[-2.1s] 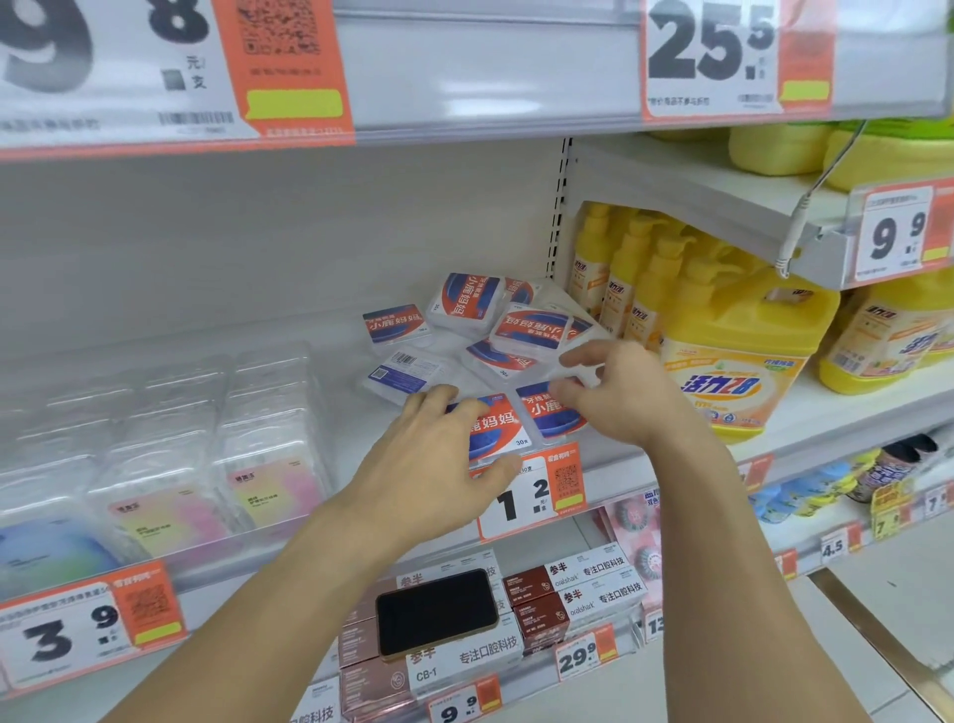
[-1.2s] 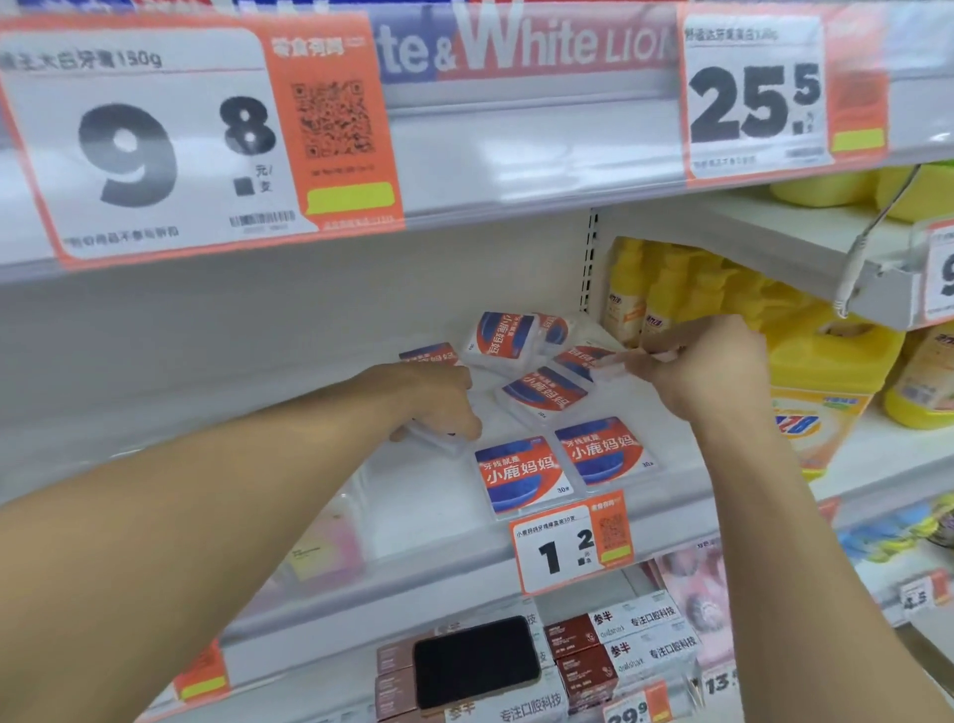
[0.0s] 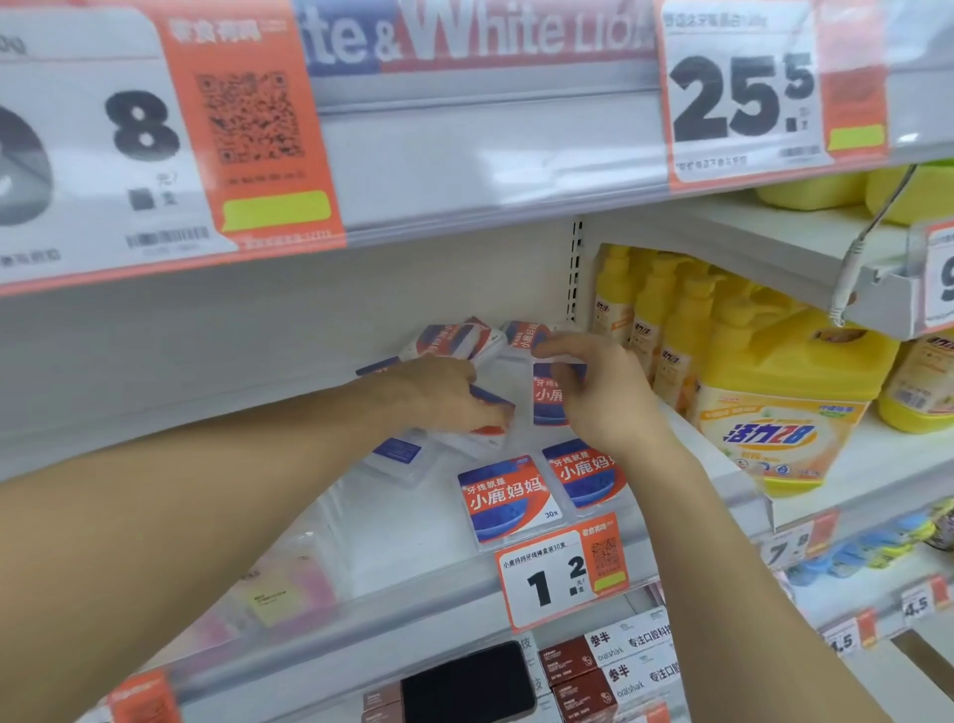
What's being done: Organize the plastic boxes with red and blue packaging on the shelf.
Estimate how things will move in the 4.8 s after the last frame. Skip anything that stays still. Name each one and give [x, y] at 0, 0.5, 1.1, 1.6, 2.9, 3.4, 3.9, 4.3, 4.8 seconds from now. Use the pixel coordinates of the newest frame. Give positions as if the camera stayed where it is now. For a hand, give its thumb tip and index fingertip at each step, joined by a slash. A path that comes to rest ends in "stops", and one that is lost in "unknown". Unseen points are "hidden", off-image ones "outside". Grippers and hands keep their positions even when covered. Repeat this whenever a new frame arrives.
red and blue plastic box: [555, 394] [559, 377] [540, 406] [542, 405] [532, 419] stops
red and blue plastic box: [484, 417] [484, 420] [475, 427] [480, 427] [488, 436] [469, 435] stops
red and blue plastic box: [396, 453] [396, 453] [396, 453] [396, 453] [396, 453] [396, 453] [364, 448] [418, 368] [508, 478]
red and blue plastic box: [567, 362] [567, 362] [567, 362] [567, 362] [567, 362] [567, 362] [572, 350] [594, 387] [584, 419]
left hand: [520, 411]/[487, 391] [488, 459]/[471, 406] [485, 441]/[457, 419] [507, 445]/[479, 402] [510, 485]/[498, 436] [489, 416]/[472, 399] [412, 452]/[405, 406] [425, 371]/[398, 345] [537, 467]/[485, 420]
right hand: [559, 368]/[534, 345] [551, 400]/[585, 331] [564, 392]/[565, 358] [557, 402]/[557, 363] [573, 427]/[591, 405] [596, 359]/[607, 355] [567, 346]/[596, 324] [592, 365]/[636, 341] [568, 439]/[602, 387]

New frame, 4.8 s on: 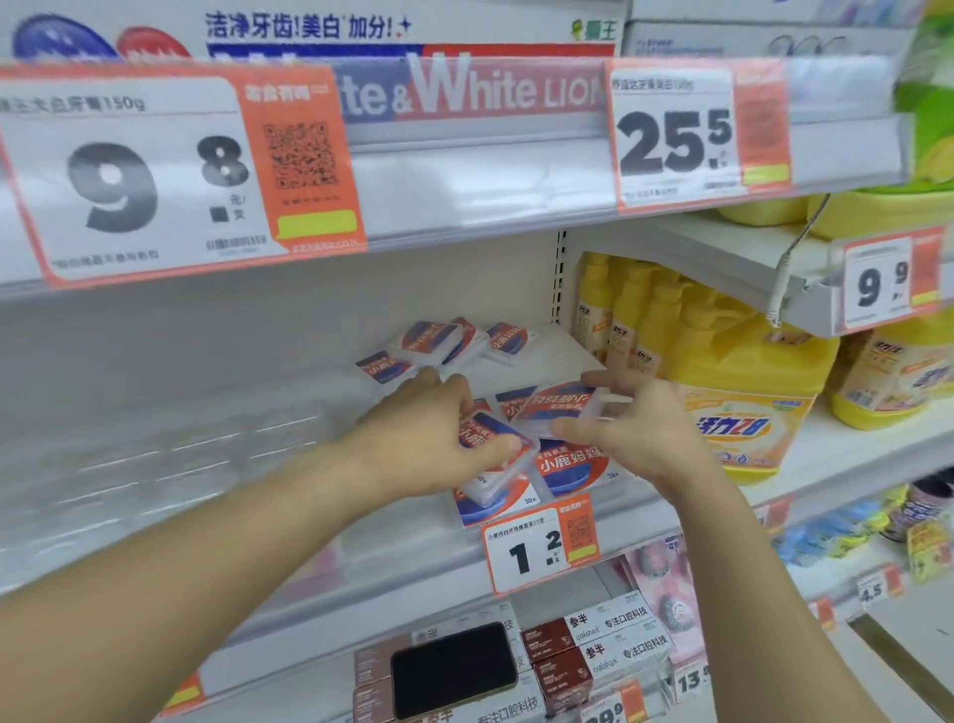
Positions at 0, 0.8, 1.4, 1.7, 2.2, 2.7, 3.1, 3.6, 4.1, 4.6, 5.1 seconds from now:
red and blue plastic box: [492, 447] [482, 443] [460, 414] [464, 404] [468, 406] [471, 406] [462, 406] stops
red and blue plastic box: [560, 405] [565, 425] [542, 411] [546, 392] [531, 393] stops
red and blue plastic box: [428, 340] [428, 340] [428, 340] [428, 340] [428, 340] [428, 340] [433, 338] [438, 336] [438, 315] [500, 488] [487, 480]
red and blue plastic box: [507, 340] [507, 340] [507, 340] [507, 340] [507, 340] [507, 340] [507, 340] [505, 337] [534, 294] [612, 419] [581, 451]
left hand: [519, 447]/[474, 408] [512, 485]/[481, 414] [476, 440]/[446, 404] [481, 428]/[448, 392] [478, 433]/[450, 393] [481, 435]/[452, 395] [480, 354]/[452, 329] [455, 356]/[414, 317] [454, 355]/[415, 291] [518, 530]/[492, 465] [491, 519]/[480, 461]
right hand: [548, 425]/[580, 380] [560, 438]/[573, 387] [559, 380]/[583, 401] [565, 375]/[596, 401] [546, 379]/[559, 375] [546, 387]/[560, 381] [535, 326]/[543, 323] [506, 360]/[520, 339] [530, 318]/[562, 272] [612, 421]/[650, 398] [557, 489]/[613, 418]

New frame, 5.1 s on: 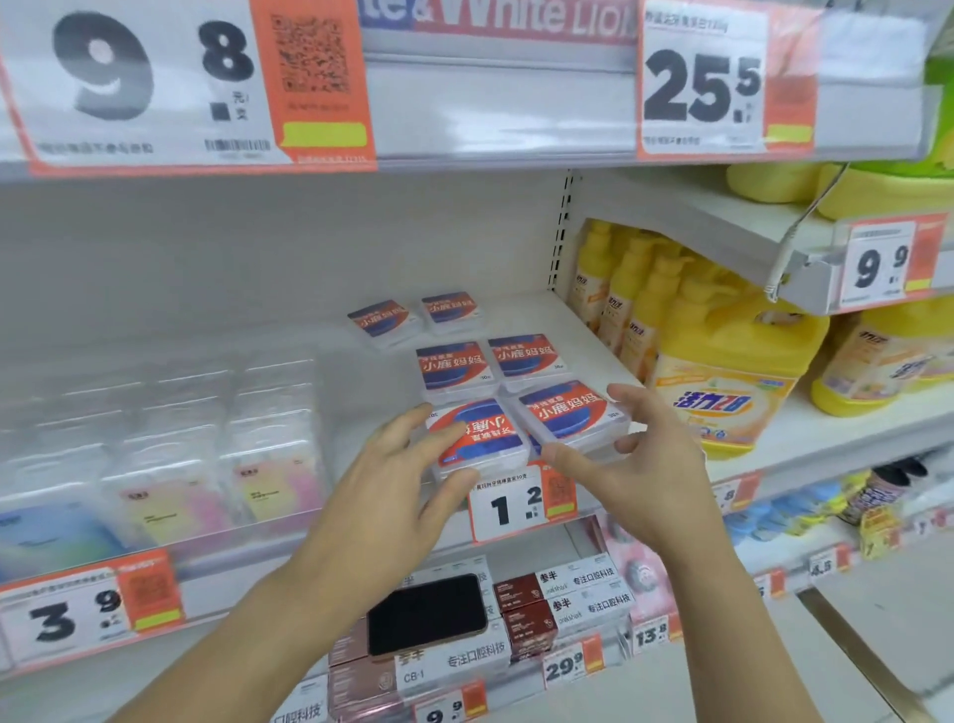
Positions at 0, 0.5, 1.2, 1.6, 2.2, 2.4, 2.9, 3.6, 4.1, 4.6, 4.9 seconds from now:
red and blue plastic box: [475, 434] [462, 421] [447, 426] [490, 408] [474, 427] [474, 423] stops
red and blue plastic box: [569, 411] [560, 410] [565, 391] [565, 391] [565, 391] [565, 391] [558, 406] [548, 408] stops
red and blue plastic box: [449, 309] [449, 309] [449, 309] [449, 309] [449, 309] [449, 309] [449, 309] [449, 309] [449, 304] [451, 302] [462, 279]
red and blue plastic box: [380, 319] [380, 319] [380, 319] [380, 319] [380, 319] [380, 319] [380, 319] [380, 319] [387, 317] [393, 316] [388, 279]
left hand: [477, 470]/[469, 416] [426, 437]/[446, 401] [414, 403]/[440, 372] [511, 435]/[448, 366] [493, 474]/[476, 389] [491, 473]/[484, 395] [487, 425]/[469, 380] [497, 397]/[495, 359] [426, 311]/[408, 305] [406, 349]/[383, 301] [395, 321]/[367, 278]
right hand: [543, 447]/[602, 384] [530, 449]/[586, 392] [480, 422]/[502, 363] [491, 416]/[534, 397] [600, 401]/[591, 403] [616, 398]/[610, 402] [562, 419]/[567, 397] [527, 374]/[513, 363] [479, 295]/[474, 297] [449, 324]/[462, 265] [476, 275]/[486, 249]

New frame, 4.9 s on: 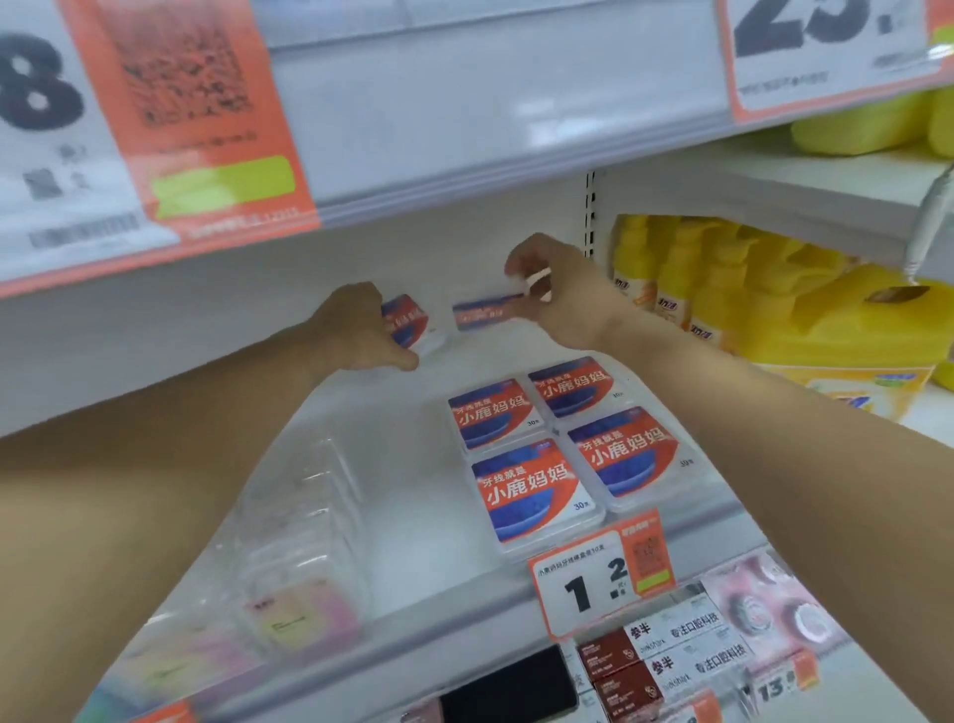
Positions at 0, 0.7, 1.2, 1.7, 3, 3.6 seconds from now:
red and blue plastic box: [487, 310] [642, 428] [645, 445] [636, 440] stops
red and blue plastic box: [405, 322] [562, 478] [533, 472] stops
left hand: [420, 368]/[384, 324] [604, 548]/[549, 421] [544, 524]/[497, 421] [562, 522]/[489, 422] [514, 417]/[499, 406] [534, 458]/[495, 407]
right hand: [503, 303]/[509, 271] [674, 366]/[665, 372] [637, 484]/[636, 399] [633, 517]/[633, 395] [635, 333]/[592, 380] [622, 424]/[608, 383]

